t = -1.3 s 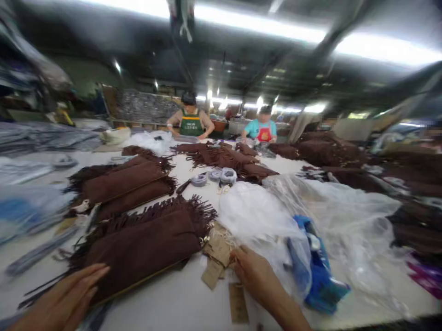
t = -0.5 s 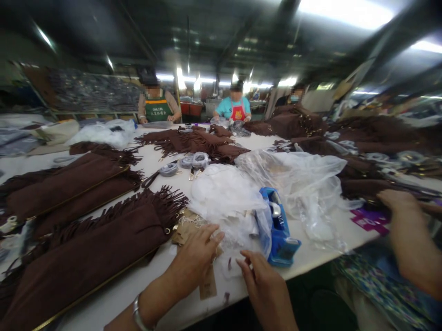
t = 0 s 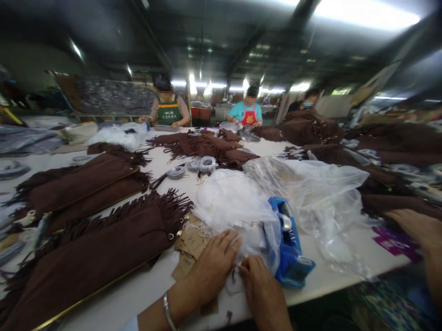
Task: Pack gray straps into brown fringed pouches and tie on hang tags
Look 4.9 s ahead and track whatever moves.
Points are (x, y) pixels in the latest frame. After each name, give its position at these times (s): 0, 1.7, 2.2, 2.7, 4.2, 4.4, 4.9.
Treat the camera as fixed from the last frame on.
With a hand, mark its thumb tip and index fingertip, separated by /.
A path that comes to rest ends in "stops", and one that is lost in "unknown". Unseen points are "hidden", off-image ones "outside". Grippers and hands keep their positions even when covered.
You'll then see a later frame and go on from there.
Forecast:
brown fringed pouch: (97, 257) (97, 257) (97, 257) (97, 257) (98, 250) (105, 238) (108, 234)
left hand: (227, 259)/(241, 241) (211, 280)/(216, 254) (170, 311)/(179, 312) outside/(28, 302) (54, 286)/(59, 288) (56, 265)/(65, 264) (35, 279)/(57, 270)

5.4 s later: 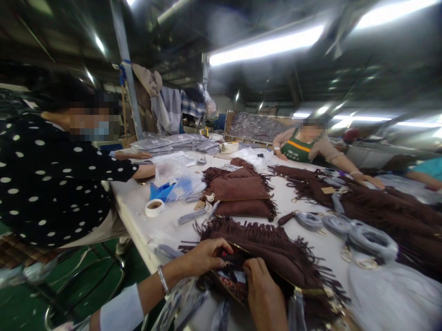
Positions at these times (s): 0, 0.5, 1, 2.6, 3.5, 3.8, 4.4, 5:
brown fringed pouch: (262, 257) (258, 257) (262, 257) (266, 265) hidden hidden (277, 282) (278, 279)
coiled gray strap: (309, 220) (309, 220) (309, 220) (309, 220) (323, 232) (272, 237) hidden hidden
left hand: (223, 268)/(232, 256) (222, 269)/(230, 257) (217, 272)/(227, 261) (236, 265)/(230, 274) (320, 240)/(322, 235) (263, 239)/(276, 248) (235, 261)/(248, 259) (239, 259)/(243, 260)
right hand: (250, 269)/(243, 275) (249, 270)/(242, 276) (241, 271)/(234, 274) (231, 268)/(234, 269) unknown

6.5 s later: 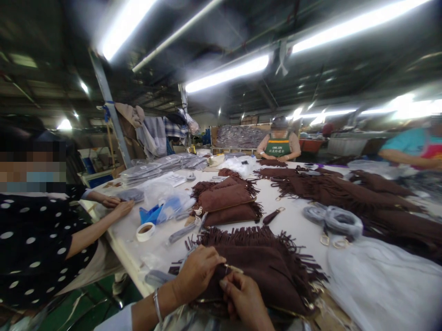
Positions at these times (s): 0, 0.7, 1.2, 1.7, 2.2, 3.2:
brown fringed pouch: (259, 271) (260, 270) (255, 270) (253, 269) (251, 266) (249, 267)
left hand: (216, 264)/(226, 263) (226, 269)/(230, 274) (224, 265)/(225, 266) (221, 270)/(223, 270) (223, 272)/(226, 280) (223, 281)/(226, 283)
right hand: (222, 281)/(226, 291) (221, 274)/(225, 288) (219, 292)/(223, 293) (215, 294)/(215, 292) (229, 280)/(228, 283) (231, 283)/(224, 281)

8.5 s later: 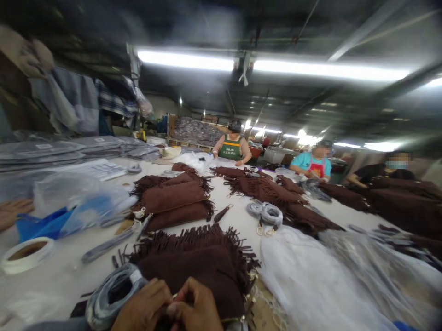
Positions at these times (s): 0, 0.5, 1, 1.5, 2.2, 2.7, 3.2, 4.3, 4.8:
brown fringed pouch: (190, 273) (195, 278) (194, 268) (200, 263) (184, 271) (180, 275) (177, 279) (176, 271) (181, 270)
coiled gray strap: (115, 295) (115, 295) hidden hidden hidden outside outside hidden hidden
left hand: (170, 301)/(171, 313) (167, 300)/(170, 308) (157, 297)/(158, 288) (155, 266)/(157, 259) (110, 282)/(130, 274) (117, 303)/(130, 295) (153, 315)/(149, 307) (171, 311)/(169, 309) (158, 295)/(179, 275)
right hand: (168, 306)/(179, 302) (173, 300)/(177, 305) (219, 266)/(204, 278) unknown

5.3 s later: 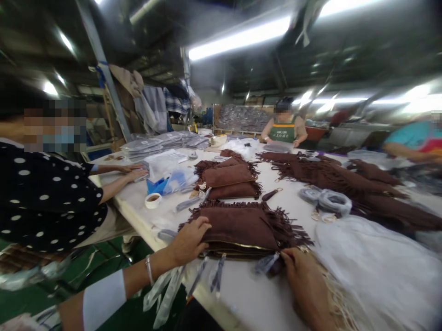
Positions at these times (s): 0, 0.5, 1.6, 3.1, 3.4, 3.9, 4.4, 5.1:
brown fringed pouch: (235, 228) (243, 230) (242, 230) (251, 219) (260, 244) stops
left hand: (207, 241)/(213, 228) (238, 249)/(240, 246) (187, 254)/(187, 252) (253, 265)/(256, 230) (240, 272)/(245, 241) (243, 271)/(246, 239) (256, 270)/(264, 242) outside/(331, 297)
right hand: (287, 254)/(284, 257) (288, 256)/(283, 255) (291, 255)/(287, 254) (281, 251)/(275, 243) (290, 289)/(278, 278) (333, 311)/(328, 299) (354, 323)/(342, 317) (413, 316)/(395, 310)

